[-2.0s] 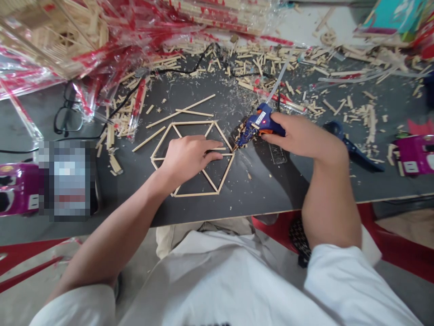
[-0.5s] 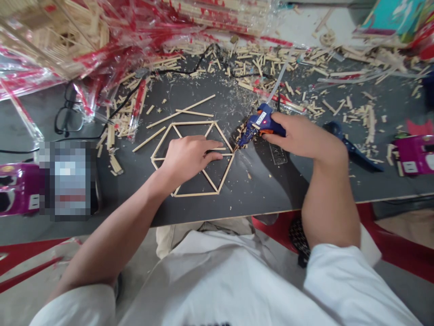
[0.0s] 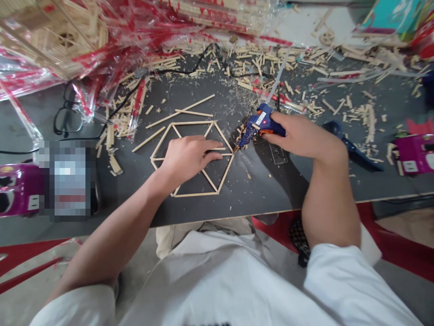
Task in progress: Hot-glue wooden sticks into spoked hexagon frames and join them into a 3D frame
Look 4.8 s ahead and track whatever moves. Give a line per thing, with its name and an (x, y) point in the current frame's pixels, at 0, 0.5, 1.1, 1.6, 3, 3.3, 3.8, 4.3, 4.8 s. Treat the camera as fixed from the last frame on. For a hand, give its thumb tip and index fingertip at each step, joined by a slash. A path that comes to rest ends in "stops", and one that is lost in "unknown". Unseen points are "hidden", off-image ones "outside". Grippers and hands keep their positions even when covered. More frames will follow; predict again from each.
blue hot glue gun: (259, 121) (262, 119) (261, 121) (261, 121) (251, 100) (250, 100) (251, 100) (257, 98) (268, 94)
left hand: (218, 153)/(221, 145) (219, 153)/(220, 145) (219, 153)/(220, 145) (218, 153)/(220, 145) (219, 153)/(220, 147) (218, 153)/(221, 147) (219, 153)/(221, 146) (218, 151)/(219, 144) (207, 142)/(223, 143)
right hand: (259, 137)/(270, 133) (258, 136)/(270, 131) (263, 135)/(269, 134) (266, 136)/(280, 131) (248, 114)/(255, 112) (245, 112)/(252, 110) (246, 113)/(252, 110) (248, 114)/(260, 112) (233, 127)/(234, 125)

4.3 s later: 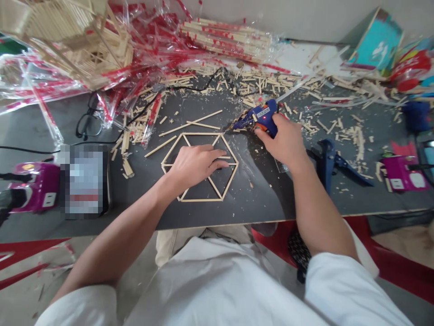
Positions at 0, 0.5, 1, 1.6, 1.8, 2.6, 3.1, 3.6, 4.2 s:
blue hot glue gun: (260, 116) (271, 115) stops
short wooden stick: (221, 158) (226, 154) (227, 133) (223, 143) (225, 147) (230, 148) stops
left hand: (224, 160)/(224, 154) (215, 152)/(229, 154) (219, 140)/(209, 117) (225, 137)/(214, 131) (226, 143)/(217, 133) (215, 147)/(225, 139) (216, 149)/(229, 142) stops
right hand: (252, 129)/(262, 127) (240, 141)/(240, 138) (234, 146)/(238, 143) (221, 163)/(230, 157) (220, 158)/(228, 160) (222, 152)/(236, 155) (221, 152)/(235, 154) (225, 151)/(235, 154) (221, 150)/(233, 154)

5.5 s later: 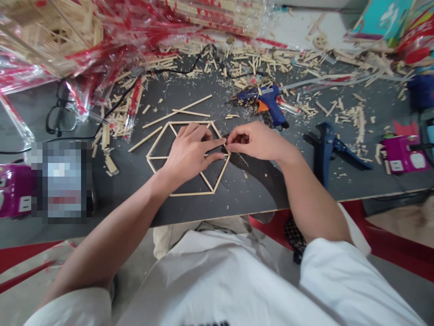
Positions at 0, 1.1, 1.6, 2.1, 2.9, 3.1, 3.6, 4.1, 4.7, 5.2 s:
left hand: (223, 154)/(225, 140) (222, 154)/(224, 141) (222, 154)/(225, 141) (224, 155)/(225, 141) (223, 155)/(227, 144) (223, 155)/(228, 148) (223, 155)/(228, 146) (224, 155)/(224, 142) (224, 155)/(226, 143) (224, 154)/(220, 151)
right hand: (225, 150)/(229, 149) (226, 149)/(229, 149) (226, 149)/(228, 149) (227, 158)/(230, 148) (233, 133)/(234, 141) (234, 136)/(232, 143) (231, 145)/(228, 148) (229, 147)/(228, 150) (227, 147)/(227, 150) (235, 144)/(233, 148)

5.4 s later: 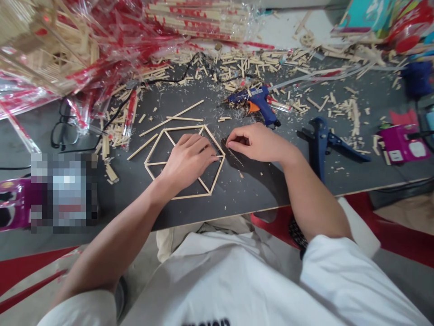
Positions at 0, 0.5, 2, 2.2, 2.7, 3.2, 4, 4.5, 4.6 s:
spoked hexagon stick frame: (185, 160) (185, 160) (203, 174) (191, 171) (156, 150) (180, 116) (194, 84) (180, 87) (183, 93)
short wooden stick: (215, 140) (215, 140) (240, 146) (231, 139) (203, 118) (232, 89) (249, 79) (223, 31) (226, 36)
left hand: (217, 155)/(213, 158) (217, 156)/(210, 157) (238, 169)/(230, 170) (207, 142)/(203, 148) (102, 56)/(123, 102) (185, 114)/(187, 117) (200, 142)/(211, 122) (184, 124)/(190, 130) (185, 128)/(190, 133)
right hand: (228, 145)/(228, 149) (225, 143)/(223, 144) (222, 127)/(223, 113) (225, 123)/(225, 115) (204, 135)/(201, 133) (231, 97)/(222, 107) (248, 83)/(232, 94) (255, 78)/(244, 88) (261, 77)/(251, 79)

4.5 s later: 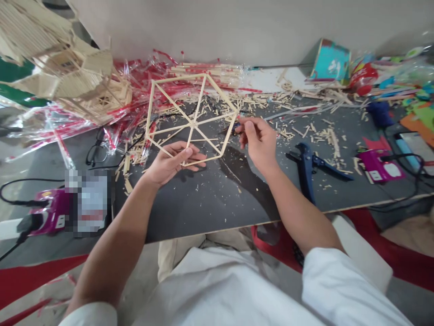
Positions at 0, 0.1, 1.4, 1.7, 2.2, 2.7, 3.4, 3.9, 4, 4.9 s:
spoked hexagon stick frame: (193, 124) (193, 127) (198, 128) (192, 126) (184, 127) (180, 118) stops
short wooden stick: (222, 93) (224, 96) (228, 131) (224, 129) (219, 130) (220, 127) stops
left hand: (194, 149)/(198, 153) (194, 152)/(197, 155) (198, 144)/(196, 134) (195, 140)/(206, 146) (204, 150)/(207, 148) (206, 155)/(207, 151) (209, 157)/(211, 154) stops
right hand: (244, 119)/(238, 124) (248, 119)/(243, 117) (221, 144)/(227, 146) (218, 150)/(224, 148) (218, 151)/(222, 149) (218, 153)/(223, 150) (219, 152)/(223, 151) (218, 153)/(221, 152) (218, 153)/(221, 153) (220, 153)/(225, 154)

